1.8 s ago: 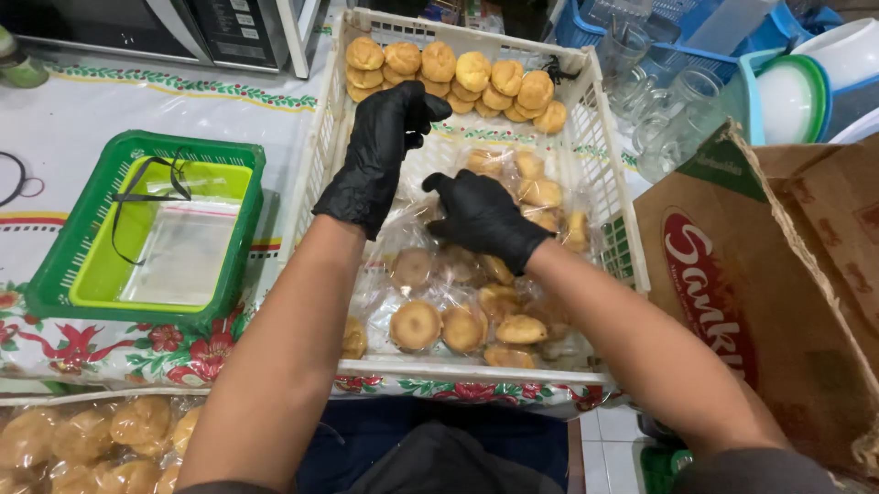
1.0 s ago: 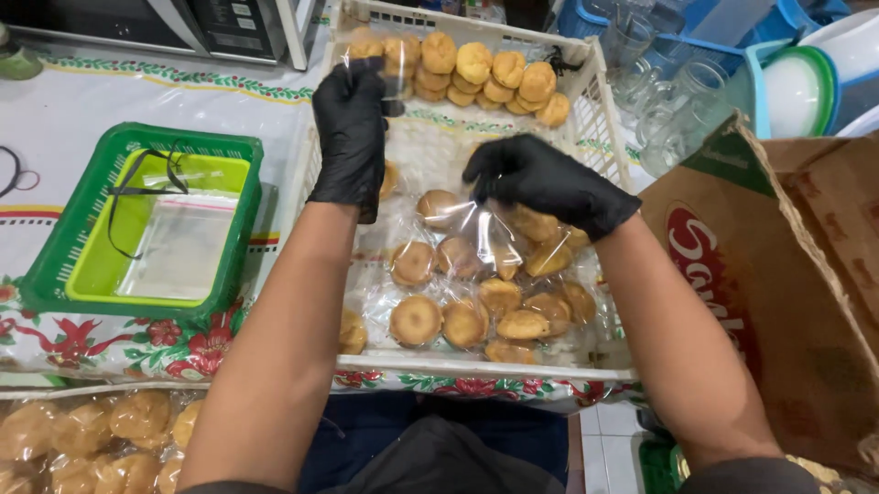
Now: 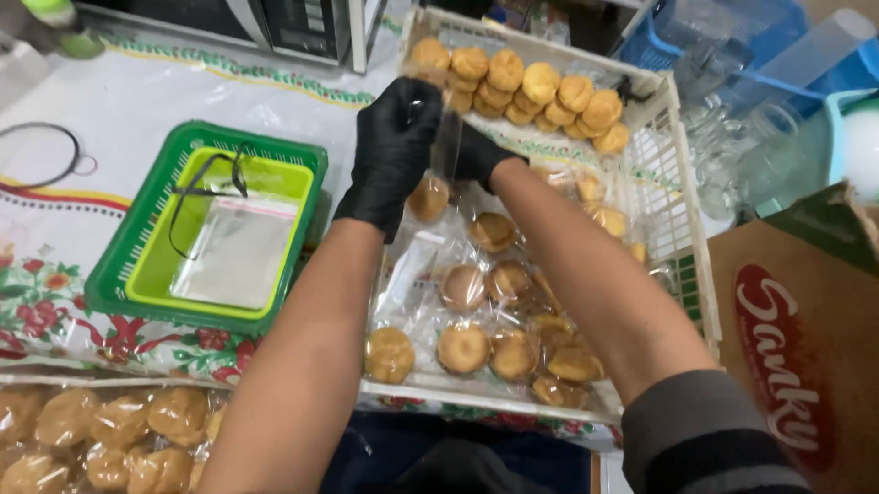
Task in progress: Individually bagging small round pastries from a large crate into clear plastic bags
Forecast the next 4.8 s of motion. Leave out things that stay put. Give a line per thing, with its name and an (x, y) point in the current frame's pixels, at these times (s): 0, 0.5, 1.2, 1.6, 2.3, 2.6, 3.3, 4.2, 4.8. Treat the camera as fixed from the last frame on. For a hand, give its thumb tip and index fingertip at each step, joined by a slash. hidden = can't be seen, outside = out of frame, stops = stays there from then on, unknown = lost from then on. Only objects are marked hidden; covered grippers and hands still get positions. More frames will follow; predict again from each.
round golden pastry: (480, 128) (545, 103) (570, 140) (577, 140) (558, 154) (589, 129) (571, 140) (570, 156) (566, 168)
clear plastic bag: (437, 130) (483, 168) (522, 196) (519, 204) (529, 203) (531, 197) (523, 206) stops
left hand: (436, 101)/(435, 101) (486, 140)/(482, 130) (537, 192)/(540, 189) (533, 182)/(531, 181) (547, 195)/(540, 195) (548, 177)/(543, 178) (538, 186)/(534, 187) (541, 186)/(537, 189) (536, 187)/(519, 183)
right hand: (419, 154)/(408, 135) (542, 105)/(537, 75) (554, 150)/(574, 102) (555, 153)/(579, 105) (542, 163)/(562, 126) (585, 123)/(607, 90) (567, 133)/(591, 96) (564, 153)/(572, 121) (541, 177)/(550, 142)

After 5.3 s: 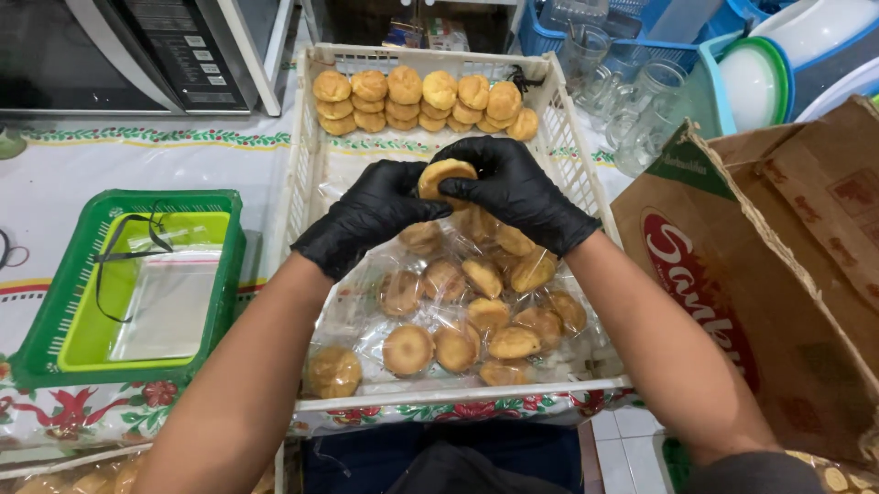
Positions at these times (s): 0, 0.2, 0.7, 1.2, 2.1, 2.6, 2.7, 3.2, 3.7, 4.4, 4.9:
round golden pastry: (446, 181) (451, 188) (437, 182) (435, 195) (419, 198) (397, 214) (393, 219) (497, 157) (483, 187) stops
clear plastic bag: (439, 217) (439, 220) (438, 205) (435, 218) (423, 217) (400, 210) (395, 216) (503, 156) (485, 185) stops
clear plastic bag: hidden hidden hidden hidden hidden hidden hidden hidden hidden (397, 268) (426, 235)
left hand: (452, 216)/(451, 186) (454, 209)/(455, 182) (457, 214)/(456, 174) (461, 216)/(464, 186) (443, 210)/(445, 164) (401, 133)/(400, 101) (401, 131)/(400, 101) (412, 178)/(417, 157) (421, 257)/(412, 224) (402, 235)/(403, 240) (427, 191)/(432, 188)
right hand: (431, 190)/(431, 159) (435, 212)/(436, 178) (436, 175)/(442, 146) (437, 207)/(440, 177) (425, 186)/(416, 188) (388, 213)/(391, 186) (389, 239)/(386, 202) (493, 143)/(510, 132) (507, 141)/(518, 141) (458, 197)/(465, 194) (426, 234)/(418, 209)

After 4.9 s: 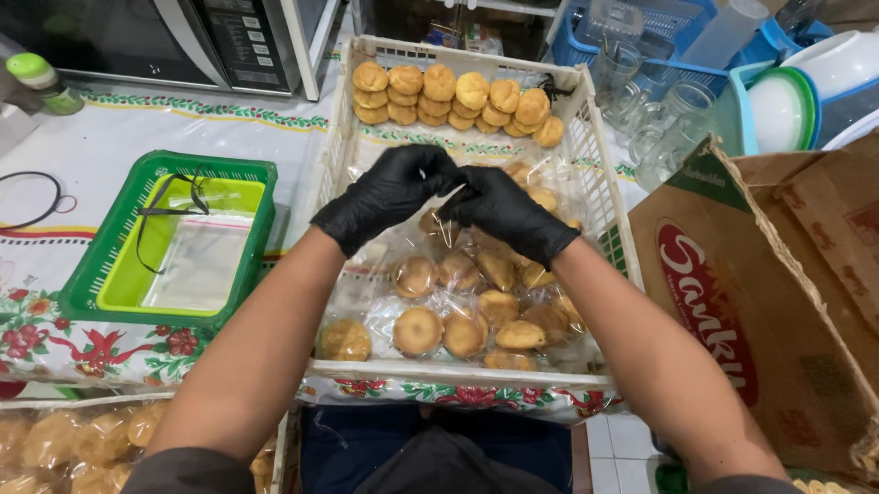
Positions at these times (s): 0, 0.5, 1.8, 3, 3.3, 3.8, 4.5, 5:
round golden pastry: (533, 107) (533, 107) (513, 111) (470, 160) (461, 157) (456, 179) (437, 191) (495, 216)
clear plastic bag: (442, 220) (458, 141) (409, 208) (446, 218) (449, 213) (449, 220) (441, 178) (499, 211)
left hand: (448, 176)/(453, 174) (452, 139)/(456, 149) (431, 195)/(435, 189) (467, 200)/(467, 203) (473, 197)/(468, 198) (472, 200)/(458, 205) (469, 163)/(470, 135) (411, 107)/(412, 88)
right hand: (443, 218)/(437, 193) (464, 151)/(471, 141) (500, 100)/(515, 106) (474, 166)/(487, 128) (470, 165)/(477, 128) (454, 194)/(454, 168) (459, 182)/(467, 130) (504, 183)/(504, 189)

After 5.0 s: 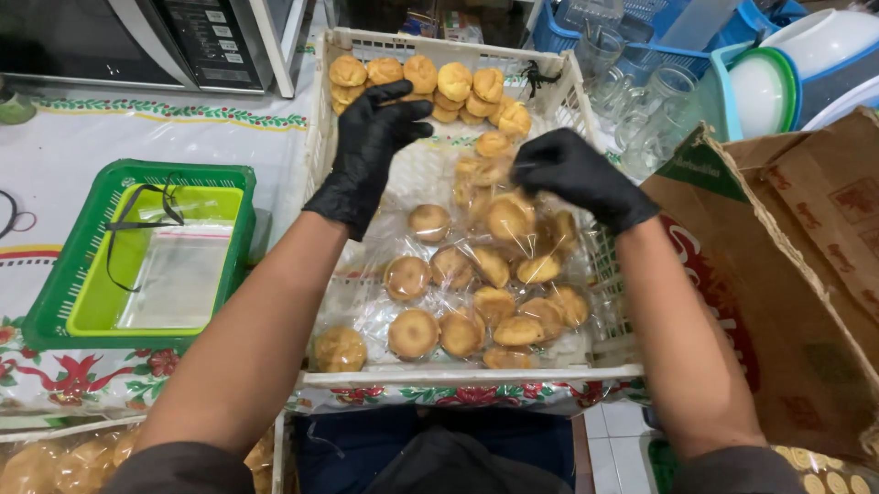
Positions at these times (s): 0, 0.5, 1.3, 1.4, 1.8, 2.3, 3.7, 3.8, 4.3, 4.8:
round golden pastry: (510, 217) (519, 224) (536, 238) stops
clear plastic bag: (511, 210) (519, 219) (534, 234) stops
clear plastic bag: hidden hidden hidden (363, 273) (424, 113) (441, 112) (430, 142) (437, 138) (427, 173) (423, 172)
left hand: (411, 106)/(410, 86) (399, 118)/(409, 104) (372, 113)/(382, 107) (372, 113)/(382, 106) (413, 117)/(411, 134) (440, 137)/(420, 139) (400, 128)/(391, 116) (406, 128)/(408, 125) (427, 174)/(421, 158) (421, 148)/(418, 140)
right hand: (510, 180)/(510, 186) (457, 206)/(445, 200) (369, 308)/(346, 253) (372, 290)/(348, 234) (422, 201)/(424, 131) (452, 138)/(456, 125) (475, 145)/(472, 142) (489, 126)/(486, 118) (459, 151)/(483, 130) (490, 93)/(496, 85)

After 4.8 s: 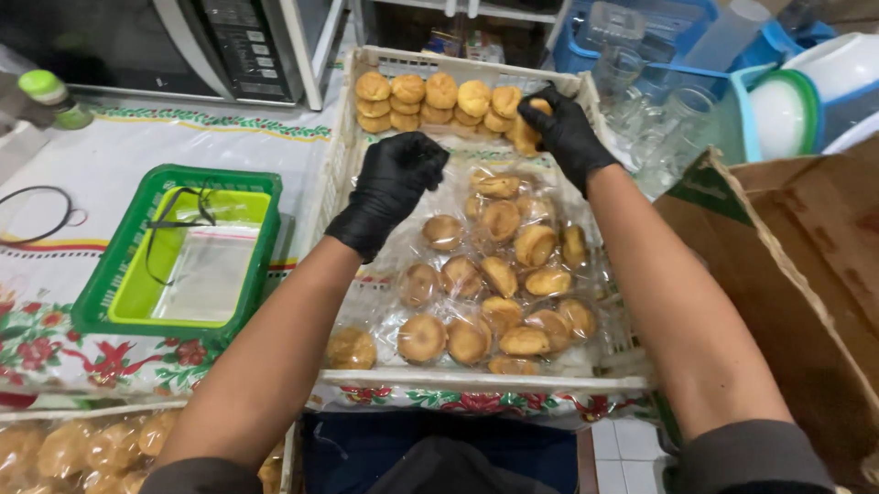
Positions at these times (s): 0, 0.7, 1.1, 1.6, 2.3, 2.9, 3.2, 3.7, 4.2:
round golden pastry: (530, 121) (506, 140) (505, 169) (484, 180) (472, 200) (527, 219) stops
clear plastic bag: (446, 185) (487, 224) (483, 224) (477, 212) (476, 183) (528, 215) stops
clear plastic bag: hidden hidden hidden hidden hidden hidden hidden (453, 185) (468, 155)
left hand: (446, 162)/(443, 154) (496, 195)/(492, 188) (505, 196)/(496, 192) (501, 194)/(494, 191) (492, 164)/(495, 147) (405, 129)/(428, 130) (440, 150)/(448, 157) (425, 124)/(426, 131) (465, 156)/(477, 164)
right hand: (515, 110)/(521, 102) (500, 147)/(519, 106) (499, 175)/(501, 137) (496, 173)/(500, 153) (492, 184)/(496, 153) (545, 149)/(538, 123) (436, 274)/(417, 249) (456, 187)/(465, 172) (493, 149)/(504, 124)

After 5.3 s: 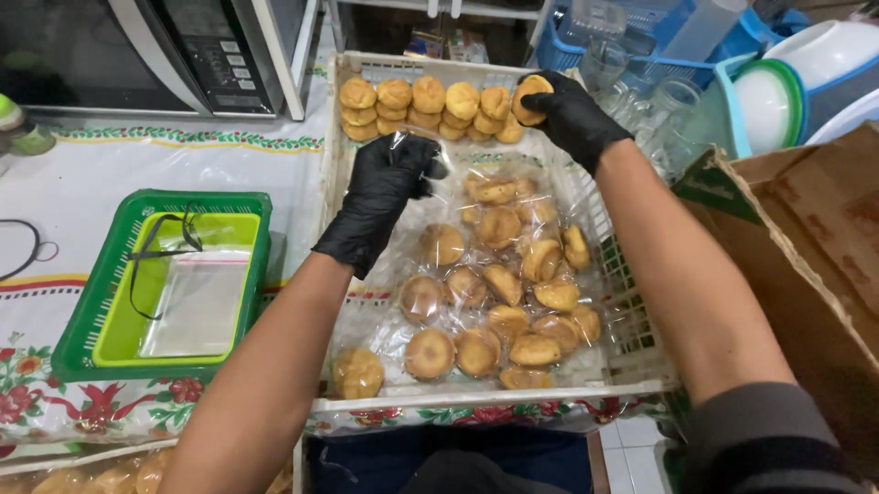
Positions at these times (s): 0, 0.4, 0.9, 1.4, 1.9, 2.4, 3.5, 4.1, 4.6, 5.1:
round golden pastry: (532, 99) (504, 137) (481, 142) (476, 161) (469, 165) (473, 183) (461, 226) (443, 198) (485, 227) (485, 227)
clear plastic bag: (423, 162) (433, 158) (455, 195) (455, 212) (455, 215) (464, 218) (461, 221) (446, 185) (486, 223) (486, 223)
left hand: (438, 144)/(433, 147) (450, 153)/(423, 160) (471, 176)/(462, 172) (474, 191)/(471, 192) (480, 200)/(472, 192) (484, 207)/(474, 189) (491, 218)/(484, 204) (472, 158)/(468, 139) (406, 116)/(421, 121) (393, 127)/(408, 129)
right hand: (519, 99)/(518, 78) (503, 123)/(496, 99) (476, 143)/(488, 107) (459, 173)/(467, 132) (461, 173)/(461, 139) (463, 202)/(463, 169) (477, 211)/(473, 187) (451, 181)/(458, 130) (475, 166)/(471, 142) (409, 279)/(384, 276)

